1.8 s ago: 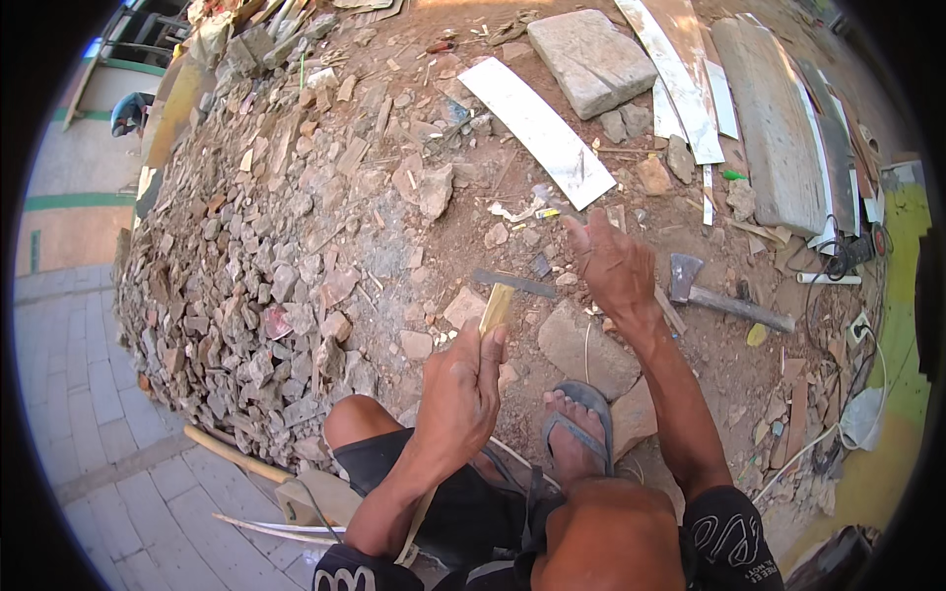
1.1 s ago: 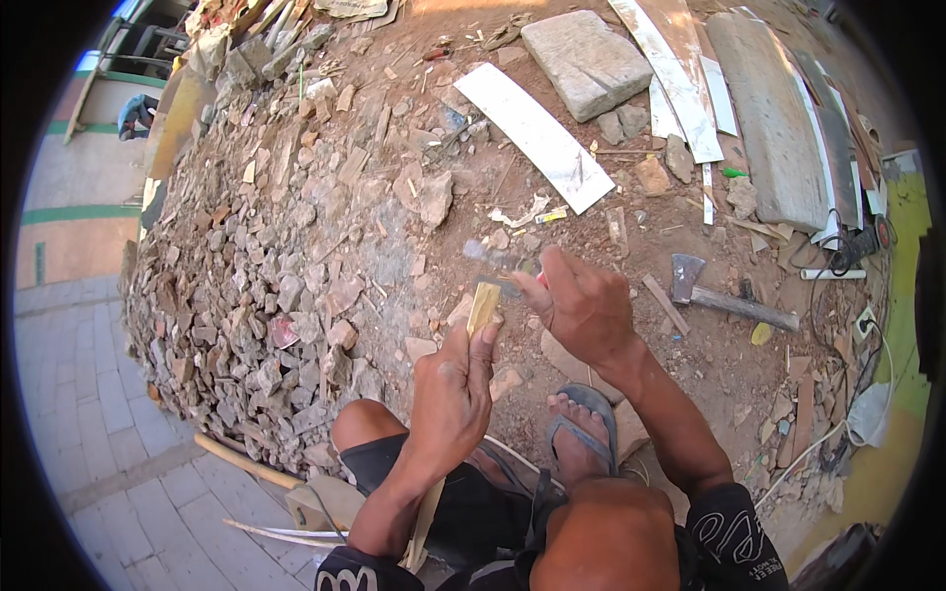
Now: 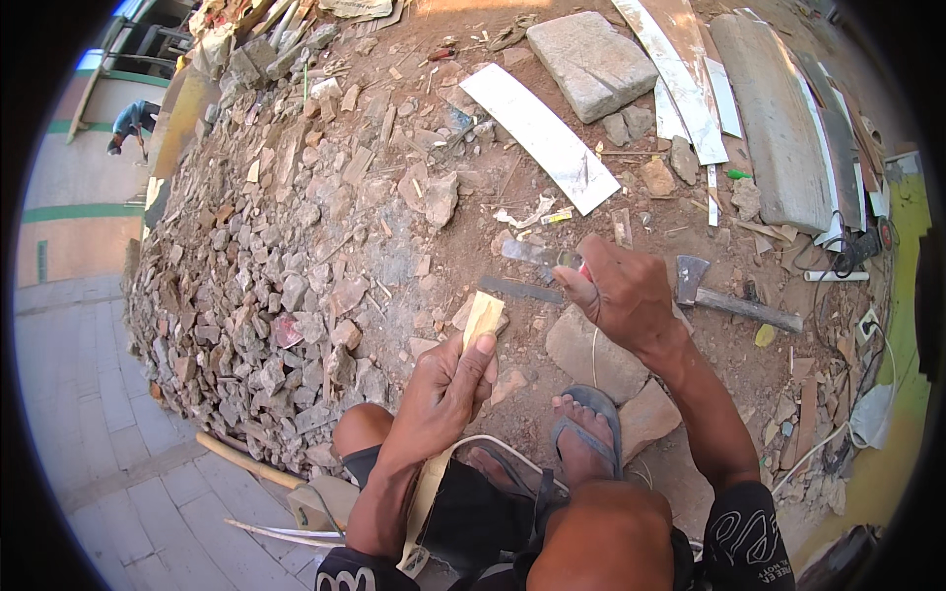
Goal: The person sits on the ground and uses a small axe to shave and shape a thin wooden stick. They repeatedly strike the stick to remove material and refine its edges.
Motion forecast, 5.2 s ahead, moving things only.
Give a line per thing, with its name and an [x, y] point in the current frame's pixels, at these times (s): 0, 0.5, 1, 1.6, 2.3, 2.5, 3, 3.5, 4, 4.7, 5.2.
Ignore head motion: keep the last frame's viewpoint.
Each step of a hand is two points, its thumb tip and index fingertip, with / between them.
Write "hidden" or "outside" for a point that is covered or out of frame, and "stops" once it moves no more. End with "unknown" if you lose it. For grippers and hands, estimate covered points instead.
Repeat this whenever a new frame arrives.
thin bamboo stick: [435, 470] [437, 467] [437, 451] [411, 434] [426, 359] [414, 368] [409, 367] [400, 370] [404, 367] [409, 360] [400, 383]
small axe with wooden handle: [724, 301] [724, 301] [724, 301] [724, 301] [666, 322] [650, 325] [628, 337] [629, 337] [622, 339] [638, 354] [631, 393]
red-handled utility knife: [579, 267] [546, 327] [545, 292] [650, 339] stops
left hand: [480, 329]/[486, 374] [493, 339]/[490, 391] [483, 319]/[486, 367] [485, 331]/[479, 338] [587, 331]/[573, 318] [589, 343]/[574, 325] [582, 357]/[573, 339] [583, 364]/[569, 343] [578, 367]/[565, 349] [555, 381]/[555, 370] [543, 397]/[550, 367]
right hand: [550, 271]/[589, 268] [521, 345]/[565, 321] [523, 305]/[570, 283] [658, 329]/[674, 323] [673, 356]/[672, 314] [663, 362]/[663, 319] [649, 374]/[649, 330] [654, 371]/[656, 328] [657, 369]/[653, 331] [657, 378]/[658, 347] [657, 376]/[652, 346]

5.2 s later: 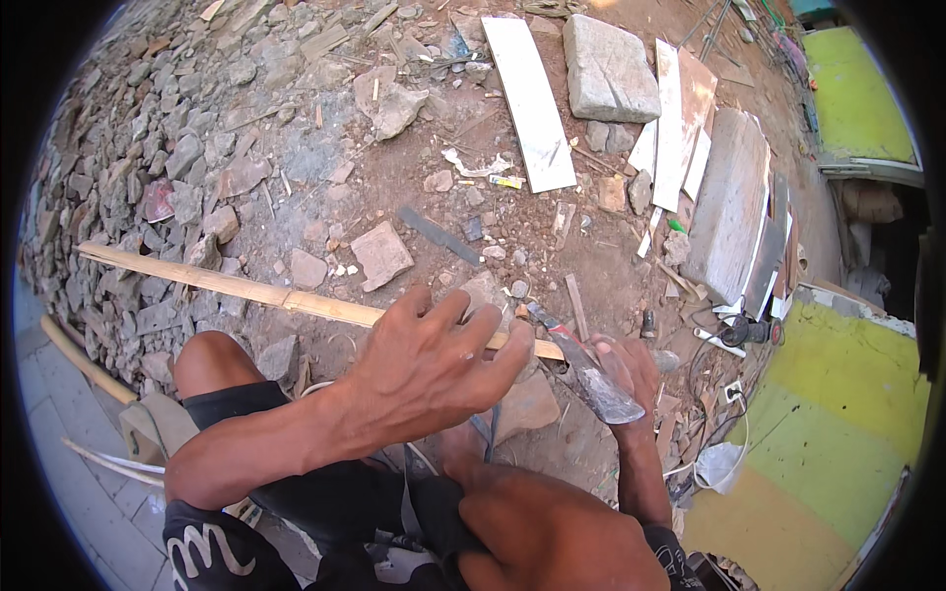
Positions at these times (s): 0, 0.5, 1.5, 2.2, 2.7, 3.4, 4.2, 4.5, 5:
thin bamboo stick: [303, 301] [281, 320] [299, 268] [295, 264] [285, 275] [275, 291] [295, 275] [296, 287] [298, 298]
small axe with wooden handle: [597, 380] [584, 381] [583, 355] [584, 364] [580, 379] [566, 386] [565, 361] [568, 359] [574, 362]
left hand: [480, 362]/[502, 330] [466, 367]/[502, 326] [468, 330]/[480, 314] [465, 348]/[488, 321] [473, 364]/[470, 347] [454, 372]/[464, 349] [475, 357]/[464, 350] [471, 360]/[476, 340] [473, 365]/[476, 347]
right hand: [571, 368]/[599, 339] [566, 369]/[574, 335] [550, 357]/[562, 333] [561, 359]/[563, 337] [561, 381]/[556, 336] [559, 381]/[557, 341] [547, 369]/[544, 344] [539, 371]/[541, 341] [547, 366]/[544, 333]

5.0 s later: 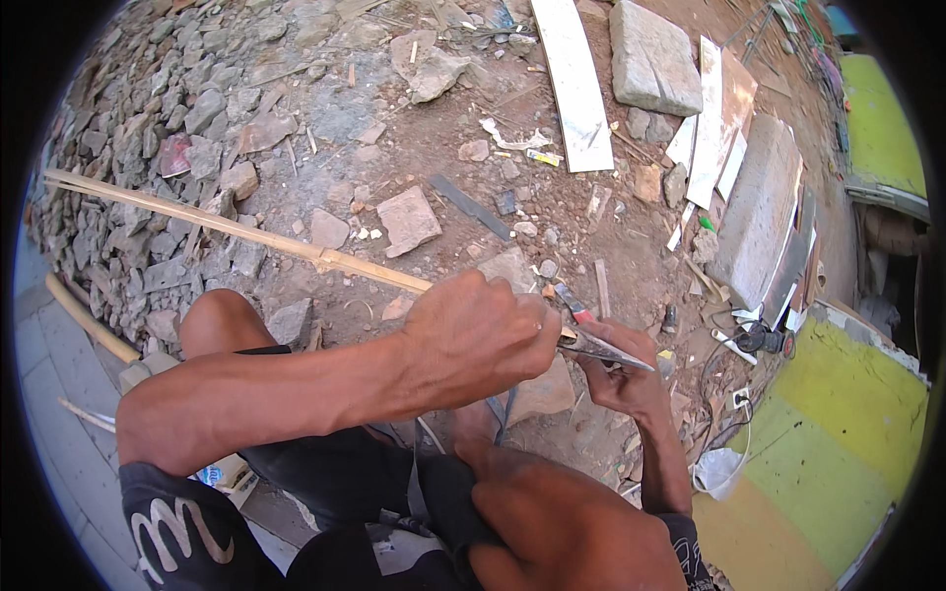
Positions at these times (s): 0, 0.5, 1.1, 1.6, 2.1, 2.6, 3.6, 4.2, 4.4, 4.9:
thin bamboo stick: [322, 259] [330, 256] [331, 258] [338, 247] [339, 252] [339, 254] [207, 320] [410, 366] [411, 362] [408, 370]
small axe with wooden handle: [605, 350] [605, 351] [607, 347] [610, 347] [615, 342] [636, 355] [646, 292] [659, 304] stops
red-handled utility knife: [581, 315] [581, 315] [581, 315] [581, 315] [581, 315] [581, 315] [581, 315] [578, 307] [599, 314] [605, 317]
left hand: [505, 344]/[510, 325] [497, 343]/[509, 322] [509, 339]/[509, 324] [502, 338]/[516, 318] [507, 334]/[523, 313] [515, 324]/[545, 298] [528, 269]/[523, 265] [531, 277]/[536, 283] [526, 275]/[524, 272] [534, 277]/[533, 268]
right hand: [574, 352]/[577, 318] [588, 354]/[581, 320] [593, 355]/[582, 323] [602, 355]/[586, 320] [596, 354]/[586, 316] [587, 352]/[600, 311] [630, 298]/[644, 280] [571, 320]/[579, 306] [582, 319]/[591, 302] [570, 309]/[572, 287]

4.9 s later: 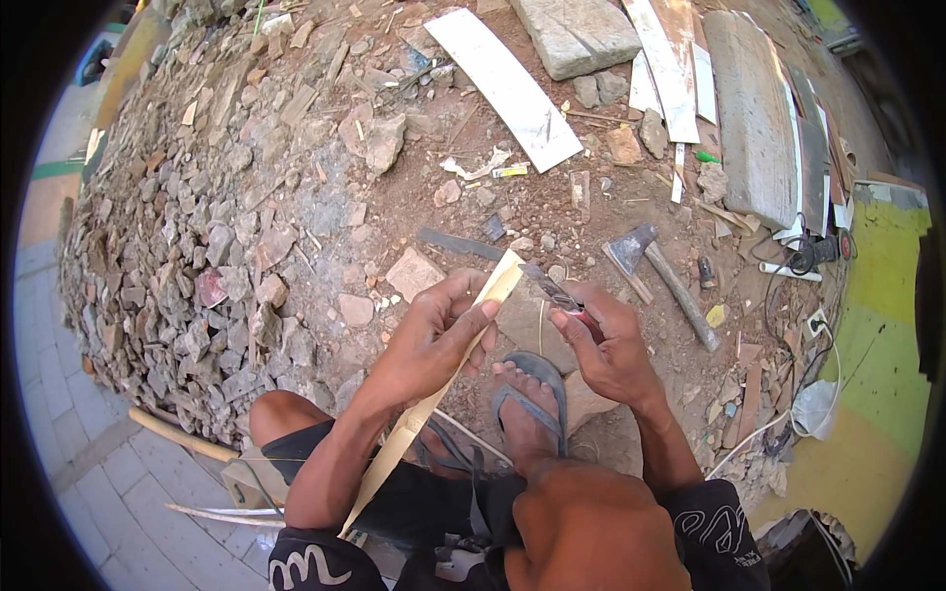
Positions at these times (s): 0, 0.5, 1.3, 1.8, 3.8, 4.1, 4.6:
thin bamboo stick: [415, 417] [413, 421] [424, 429] [425, 430] [430, 438] [417, 439] [428, 436]
red-handled utility knife: [582, 316] [583, 317] [546, 302] [558, 277] [543, 297] [658, 220] [540, 298]
left hand: [499, 304]/[507, 292] [504, 302]/[498, 276] [512, 312]/[509, 273] [511, 304]/[508, 268] [513, 314]/[510, 279] [493, 327]/[493, 288] [509, 314]/[507, 284]
right hand: [560, 316]/[556, 293] [548, 316]/[565, 293] [525, 320]/[543, 281] [539, 286]/[561, 255] [530, 309]/[546, 281] [628, 224]/[637, 200] [528, 314]/[543, 278]

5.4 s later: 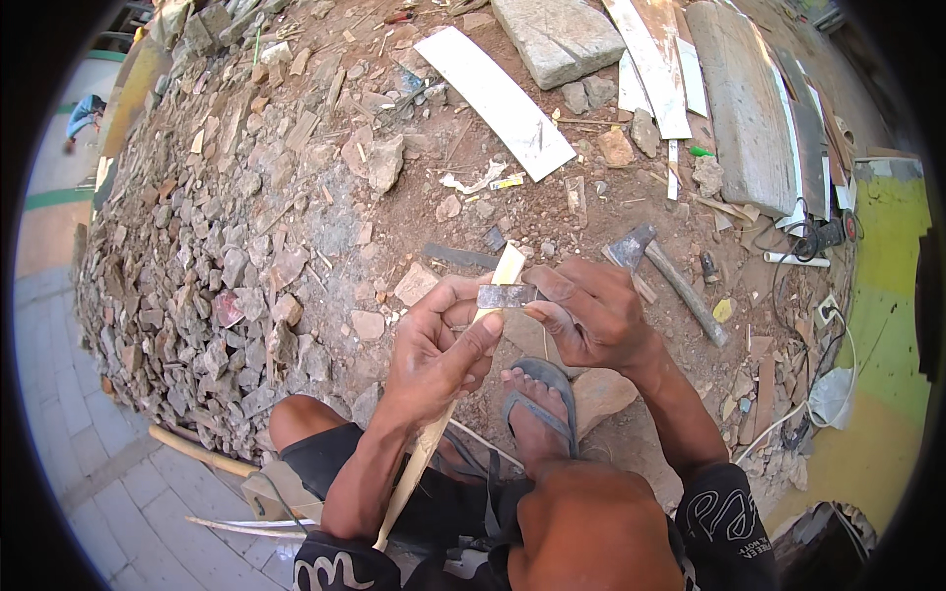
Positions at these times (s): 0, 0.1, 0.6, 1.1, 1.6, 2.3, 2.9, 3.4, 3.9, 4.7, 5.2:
thin bamboo stick: [432, 434] [434, 434] [432, 433] [441, 431] [441, 450] [432, 458] [430, 452] [424, 461] [443, 433] [423, 462] [489, 312]
red-handled utility knife: [535, 297] [532, 297] [585, 244] [587, 231] [546, 304] [562, 266] [547, 283] [537, 279] [541, 281] [546, 287] [656, 173]
left hand: [496, 315]/[499, 282] [500, 314]/[501, 282] [498, 327]/[498, 294] [494, 308]/[501, 285] [504, 314]/[511, 315] [501, 308]/[507, 291] [496, 308]/[501, 291] [498, 316]/[501, 309] [489, 307]/[513, 309] [500, 322]/[502, 299] [480, 341]/[486, 310]
right hand: [528, 307]/[537, 275] [523, 310]/[535, 279] [578, 252]/[585, 224] [582, 243]/[590, 224] [526, 319]/[545, 289] [536, 281]/[574, 267] [526, 295]/[563, 288] [536, 263]/[570, 256] [518, 297]/[558, 288] [523, 305]/[562, 295] [635, 190]/[653, 204]

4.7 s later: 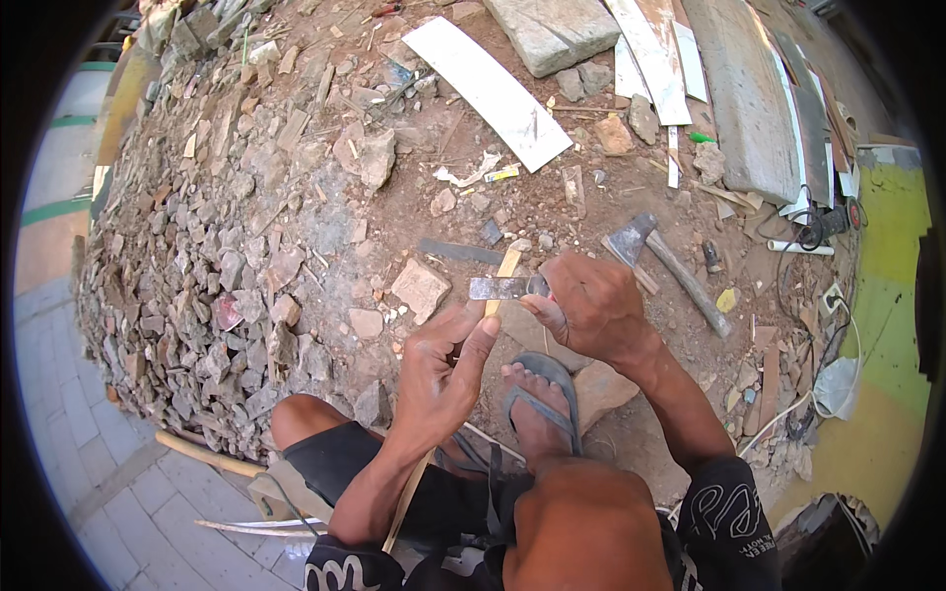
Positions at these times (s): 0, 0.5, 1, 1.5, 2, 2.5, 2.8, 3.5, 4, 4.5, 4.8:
thin bamboo stick: [420, 467] [483, 312] [409, 395] [280, 382] [327, 326] [340, 348] [349, 333] [352, 323] [337, 342] [325, 328] [326, 342]
small axe with wooden handle: [668, 257] [668, 257] [668, 257] [662, 249] [641, 264] [611, 307] [605, 317] [598, 314] [581, 312] [565, 309] [555, 307]
red-handled utility knife: [540, 287] [654, 161] [568, 325] [599, 307] [599, 307] [599, 307] [599, 307] hidden hidden hidden hidden
left hand: [493, 322]/[496, 298] [473, 343]/[480, 309] [441, 288]/[472, 298] [435, 272]/[425, 294] [476, 262]/[465, 267] [507, 328]/[518, 286] [512, 332]/[524, 288] [498, 318]/[554, 267] [497, 326]/[552, 270] [507, 311]/[507, 282] [501, 309]/[490, 299]
right hand: [517, 303]/[558, 291] [633, 178]/[652, 192] [573, 321]/[591, 305] [660, 268]/[673, 245] [647, 284]/[652, 254] [617, 329]/[609, 295] [631, 325]/[622, 283] [624, 313]/[620, 274] [612, 308]/[609, 268] [605, 314]/[606, 272] [594, 320]/[596, 277]

